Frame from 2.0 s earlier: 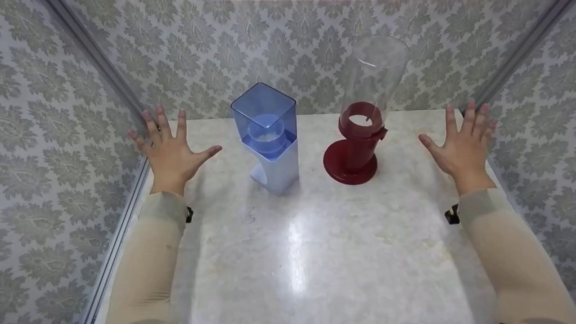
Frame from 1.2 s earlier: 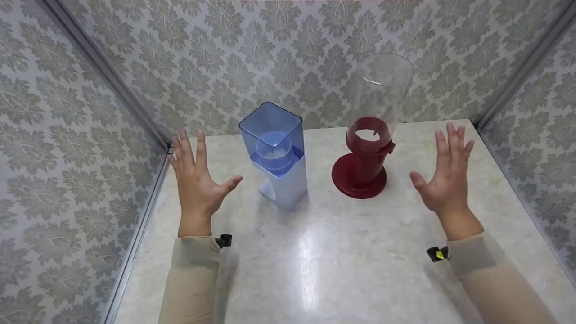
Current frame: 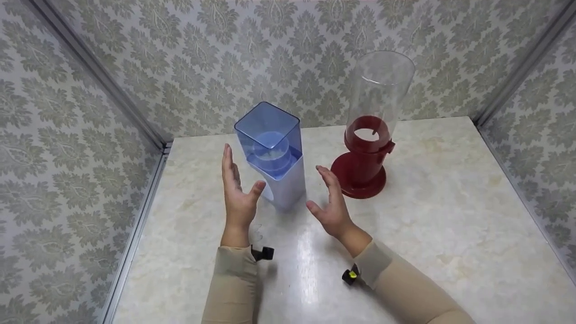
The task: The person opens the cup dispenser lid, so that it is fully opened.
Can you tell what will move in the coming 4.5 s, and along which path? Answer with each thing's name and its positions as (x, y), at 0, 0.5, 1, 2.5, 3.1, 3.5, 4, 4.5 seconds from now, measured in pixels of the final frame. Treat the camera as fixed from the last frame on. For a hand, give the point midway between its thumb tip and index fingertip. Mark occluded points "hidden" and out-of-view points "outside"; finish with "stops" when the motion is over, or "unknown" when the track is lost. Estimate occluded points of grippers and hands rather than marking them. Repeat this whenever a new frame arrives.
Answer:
translucent blue square dispenser lid: (269, 138) (269, 138) (269, 139) (263, 153) (265, 153) stops
light blue cup dispenser base: (282, 184) (282, 184) (279, 182) (271, 189) (274, 191) stops
left hand: (240, 161) (239, 154) (250, 149) (249, 180) (253, 185) (221, 157) (246, 152) (247, 162)
right hand: (308, 183) (291, 175) (280, 163) (282, 167) (286, 169) (288, 169) (271, 182) (271, 178)

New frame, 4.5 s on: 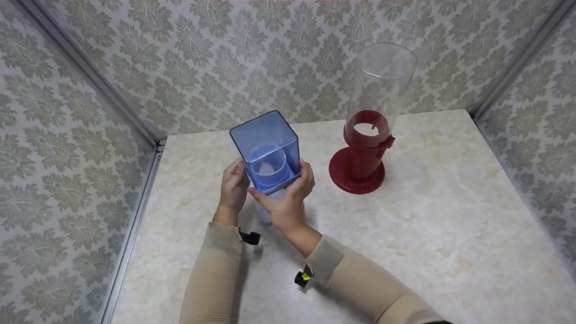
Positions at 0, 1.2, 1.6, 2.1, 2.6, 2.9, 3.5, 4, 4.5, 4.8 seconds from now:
light blue cup dispenser base: (273, 193) (280, 192) (279, 193) (280, 194) (284, 196) (284, 196) (282, 195) stops
left hand: (245, 160) (256, 180) (244, 163) (243, 158) (252, 166) (251, 167) (246, 158) (252, 162) (245, 170) (243, 178)
right hand: (271, 175) (285, 164) (286, 164) (286, 164) (284, 169) (287, 168) (283, 160) (278, 160) (276, 157) (273, 156)

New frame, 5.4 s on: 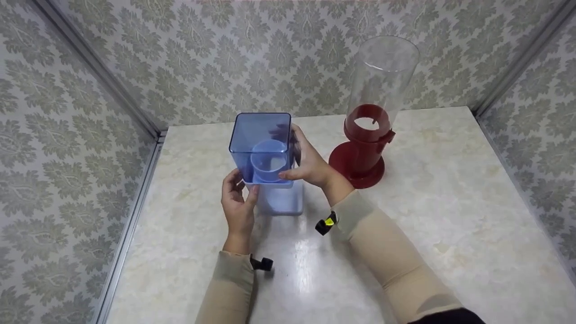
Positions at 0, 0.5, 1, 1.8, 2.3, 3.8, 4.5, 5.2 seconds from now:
left hand: (246, 172) (260, 163) stops

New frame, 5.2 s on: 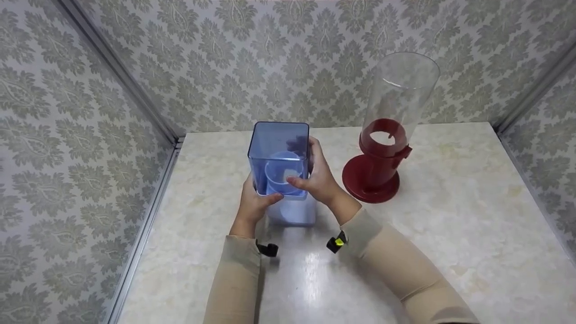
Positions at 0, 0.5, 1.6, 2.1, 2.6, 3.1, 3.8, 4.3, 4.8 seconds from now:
translucent blue square dispenser lid: (280, 159) (278, 159) (293, 108) (295, 119) (299, 131) (300, 141) (294, 146) stops
right hand: (287, 154) (283, 148) (303, 106) (304, 115) (307, 130) (305, 139) (304, 143) stops

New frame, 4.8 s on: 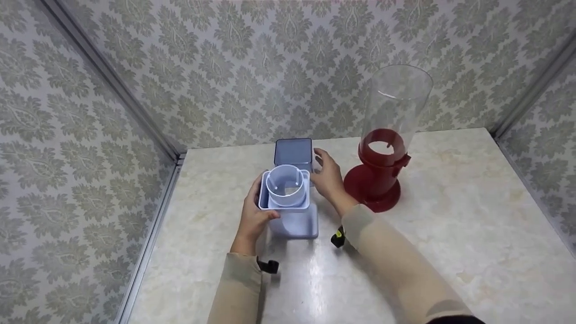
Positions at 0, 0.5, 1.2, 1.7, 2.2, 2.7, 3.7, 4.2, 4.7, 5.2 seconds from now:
red cup dispenser with clear tube: (383, 148) (383, 148) (383, 148) (383, 148) (383, 148) (383, 148) (383, 160) (383, 164) (386, 171) (384, 172)
left hand: (265, 189) (256, 189) (312, 213) (350, 185) (353, 162) (357, 149) (367, 169) (365, 166) (364, 178) (350, 170)
right hand: (305, 157) (327, 163) (386, 172) (401, 154) (400, 154) (395, 156) (399, 161) (401, 159) (400, 160) (414, 155)

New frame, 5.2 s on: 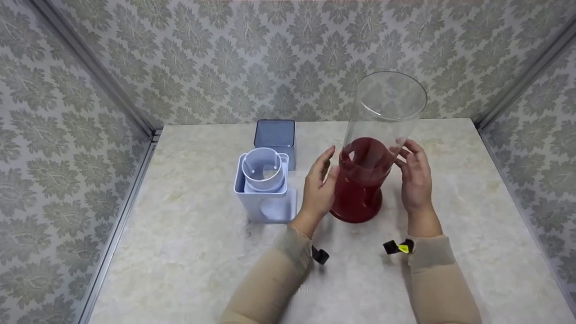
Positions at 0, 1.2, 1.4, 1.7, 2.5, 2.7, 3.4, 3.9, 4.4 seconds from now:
red cup dispenser with clear tube: (365, 159) (370, 160) (370, 161) (371, 163) (371, 165) stops
left hand: (331, 156) (339, 158) (342, 162) (346, 166) (338, 156) (336, 145) (342, 153) (340, 170) (338, 178)
right hand: (397, 143) (375, 164) (379, 164) (380, 163) (389, 159) (386, 157) (376, 165) (383, 170) (388, 166)

